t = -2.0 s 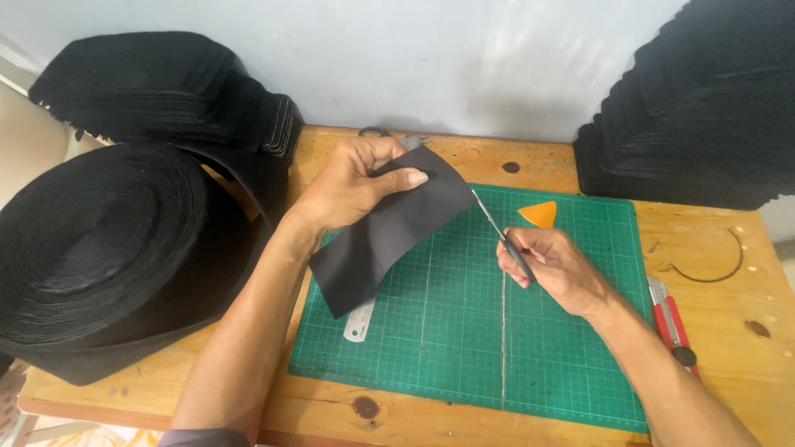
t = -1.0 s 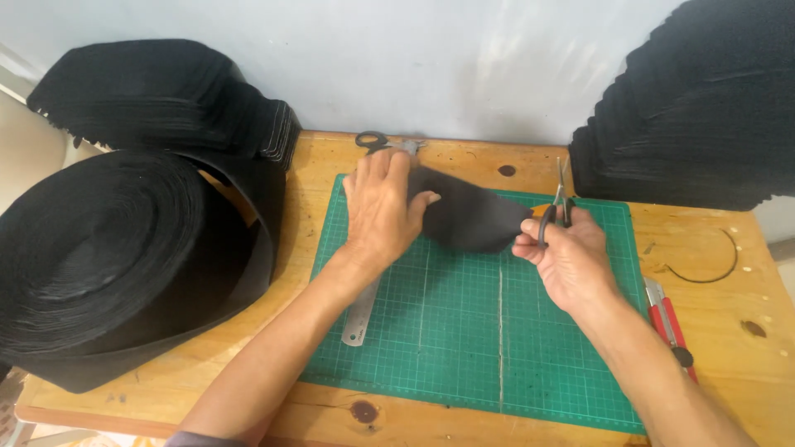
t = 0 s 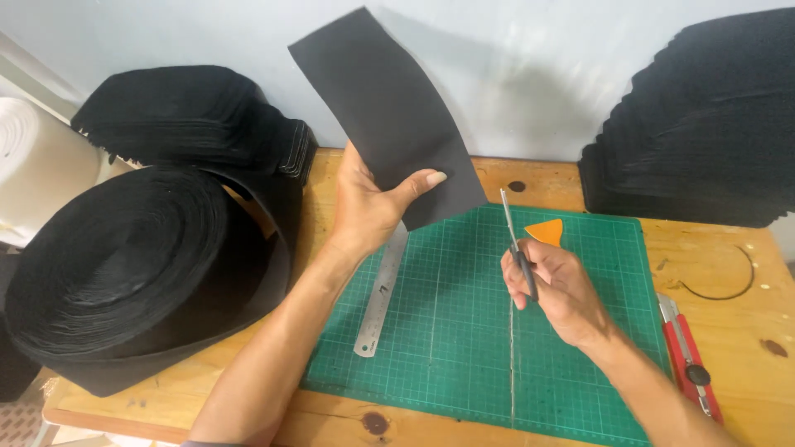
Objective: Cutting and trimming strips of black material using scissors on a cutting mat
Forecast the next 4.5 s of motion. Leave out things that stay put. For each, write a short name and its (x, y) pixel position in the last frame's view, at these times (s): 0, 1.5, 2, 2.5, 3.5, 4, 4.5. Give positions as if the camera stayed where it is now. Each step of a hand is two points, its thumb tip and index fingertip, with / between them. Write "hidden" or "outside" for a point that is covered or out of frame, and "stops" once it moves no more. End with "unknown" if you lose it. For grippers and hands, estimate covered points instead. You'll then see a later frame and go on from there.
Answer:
black rectangular strip of material: (389, 118) (414, 137) (417, 138) (418, 140) (423, 146) (424, 147) (404, 137)
left hand: (440, 171)/(401, 135) (445, 181)/(415, 138) (445, 182)/(420, 143) (446, 182)/(421, 144) (448, 185)/(424, 150) (452, 185)/(424, 148) (476, 217)/(444, 168)

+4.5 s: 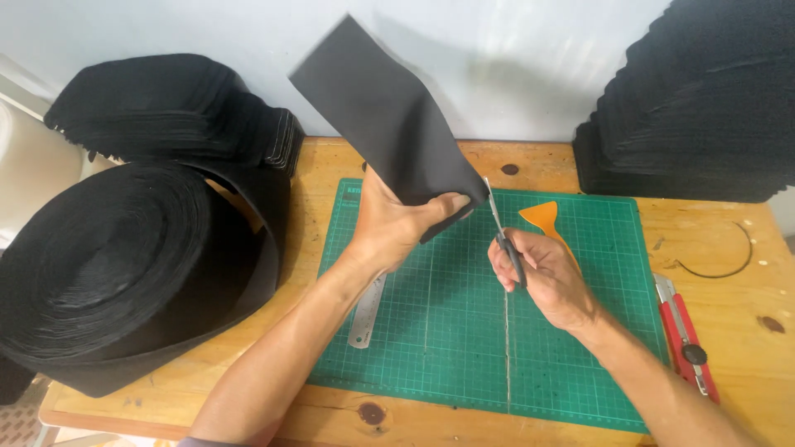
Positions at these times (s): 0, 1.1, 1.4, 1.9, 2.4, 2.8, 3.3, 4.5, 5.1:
black rectangular strip of material: (388, 122) (423, 157) (423, 159) (424, 159) (419, 156) (413, 155) (415, 155) (439, 227) (438, 249)
black-handled scissors: (504, 238) (498, 244) (497, 243) (498, 245) (495, 242) (493, 245) (493, 238) (522, 217) (486, 243)
left hand: (465, 202)/(431, 153) (470, 202)/(433, 155) (470, 201)/(433, 156) (469, 199)/(437, 156) (469, 194)/(436, 154) (460, 191)/(427, 154) (464, 196)/(432, 151) (453, 264)/(407, 216) (474, 244)/(455, 191)
right hand: (495, 258)/(502, 274) (489, 265)/(497, 281) (487, 265)/(498, 282) (493, 260)/(497, 284) (483, 262)/(495, 285) (488, 267)/(495, 283) (482, 258)/(494, 279) (505, 246)/(553, 206) (488, 281)/(516, 232)

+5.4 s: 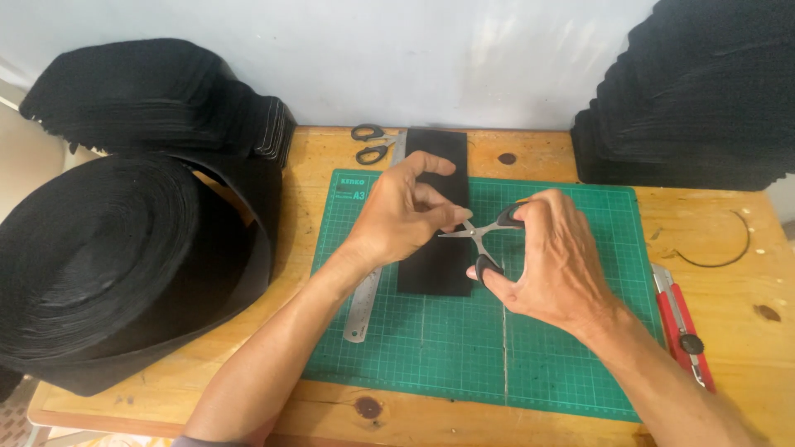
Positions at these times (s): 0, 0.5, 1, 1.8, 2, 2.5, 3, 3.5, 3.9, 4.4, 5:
black rectangular strip of material: (445, 196) (445, 196) (445, 196) (445, 196) (445, 196) (445, 196) (455, 208) (414, 138) (421, 162) (431, 168) (433, 169)
black-handled scissors: (482, 235) (489, 243) (506, 253) (501, 220) (502, 218) (541, 193) (527, 205) (512, 222) (502, 234) (503, 230) (505, 227)
left hand: (461, 218)/(453, 176) (463, 218)/(477, 188) (464, 207)/(475, 170) (480, 225)/(468, 161) (469, 221)/(472, 154) (441, 204)/(387, 156) (449, 177)/(442, 168) (414, 127)/(401, 113) (410, 128)/(401, 119) (417, 136)/(408, 126) (425, 139)/(415, 129)
right hand: (484, 271)/(517, 224) (487, 296)/(498, 254) (508, 287)/(492, 264) (492, 247)/(531, 210) (490, 248)/(530, 209) (516, 210)/(537, 198) (507, 214)/(514, 210) (502, 232)/(503, 245) (485, 248)/(489, 256) (487, 244)/(494, 258) (493, 245)/(497, 252)

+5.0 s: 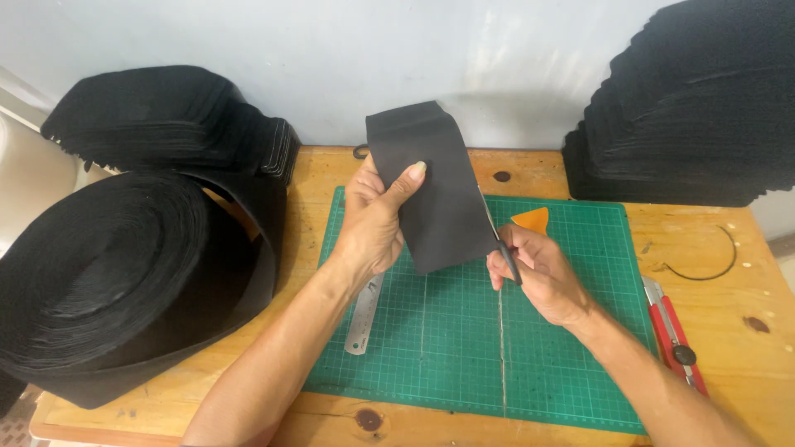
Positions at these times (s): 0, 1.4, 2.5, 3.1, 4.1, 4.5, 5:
black rectangular strip of material: (431, 186) (447, 201) (456, 196) (457, 199) (437, 202) (448, 212) (455, 220)
black-handled scissors: (501, 241) (505, 232) (508, 227) (517, 222) (502, 245) (502, 237) (505, 236)
left hand: (424, 158)/(415, 149) (439, 176)/(433, 162) (459, 189)/(450, 177) (463, 196)/(455, 183) (440, 176)/(420, 160) (453, 186)/(438, 174) (462, 198)/(450, 184)
right hand: (490, 258)/(493, 265) (496, 253)/(501, 265) (496, 245)/(499, 260) (504, 234)/(499, 247) (494, 258)/(493, 265) (490, 251)/(494, 264) (494, 246)/(493, 260)

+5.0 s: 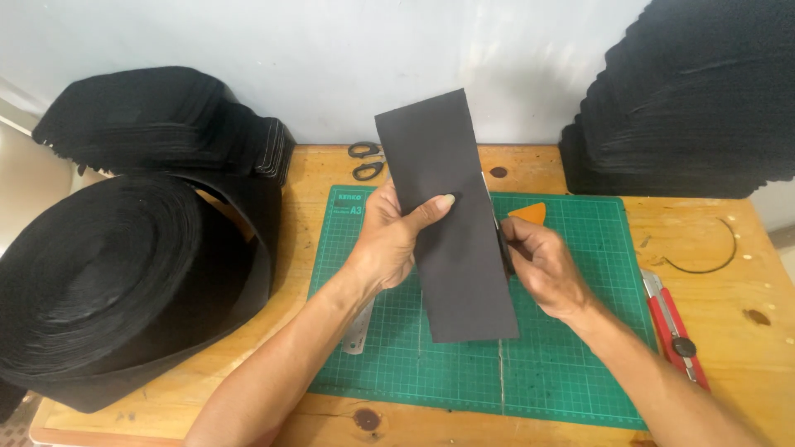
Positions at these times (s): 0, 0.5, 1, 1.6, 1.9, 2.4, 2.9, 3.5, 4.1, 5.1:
black rectangular strip of material: (448, 217) (450, 223) (451, 222) (444, 242) (445, 239) (448, 238) (455, 253) (459, 261) (458, 273) (461, 286)
black-handled scissors: (501, 232) (501, 232) (506, 234) (496, 235) (492, 249) (492, 238) (496, 233) (496, 229) (494, 240) (494, 236)
left hand: (456, 195)/(444, 181) (459, 198)/(450, 185) (455, 196)/(439, 176) (444, 187)/(432, 178) (444, 184)/(431, 178) (450, 189)/(438, 181) (463, 201)/(450, 193) (467, 203)/(456, 195) (459, 196)/(444, 187) (455, 206)/(441, 192)
right hand: (490, 242)/(489, 256) (491, 244)/(491, 257) (477, 261)/(491, 251) (488, 246)/(489, 259) (480, 258)/(480, 269) (485, 250)/(491, 266) (485, 247)/(489, 262) (487, 244)/(493, 258) (467, 263)/(484, 258) (475, 247)/(476, 266)

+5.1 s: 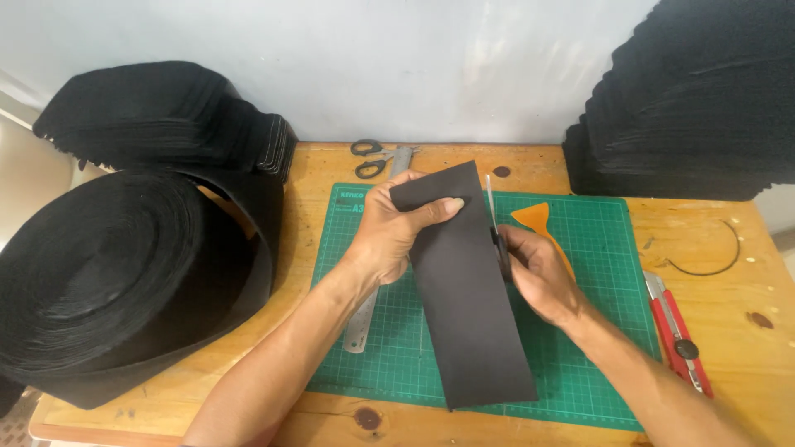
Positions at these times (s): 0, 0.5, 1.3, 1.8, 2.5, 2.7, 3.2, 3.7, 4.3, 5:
black rectangular strip of material: (465, 286) (465, 283) (465, 286) (440, 260) (427, 261) (417, 233) (408, 209) (411, 209) (416, 214) (416, 217)
black-handled scissors: (498, 236) (499, 232) (518, 220) (505, 226) (509, 228) (512, 231) (493, 244) stops
left hand: (460, 205)/(445, 190) (468, 213)/(453, 201) (471, 228)/(459, 206) (456, 218)/(434, 180) (463, 227)/(454, 214) (455, 203)/(438, 180) (434, 194)/(427, 176) (434, 193)/(425, 175) (441, 196)/(434, 181) (437, 199)/(431, 182)
right hand: (478, 246)/(479, 266) (488, 247)/(497, 264) (502, 239)/(502, 240) (489, 255)/(510, 231) (488, 250)/(507, 234) (502, 248)/(495, 244) (487, 263)/(493, 278) (490, 260)/(485, 281) (484, 265)/(490, 283) (483, 266)/(488, 284)

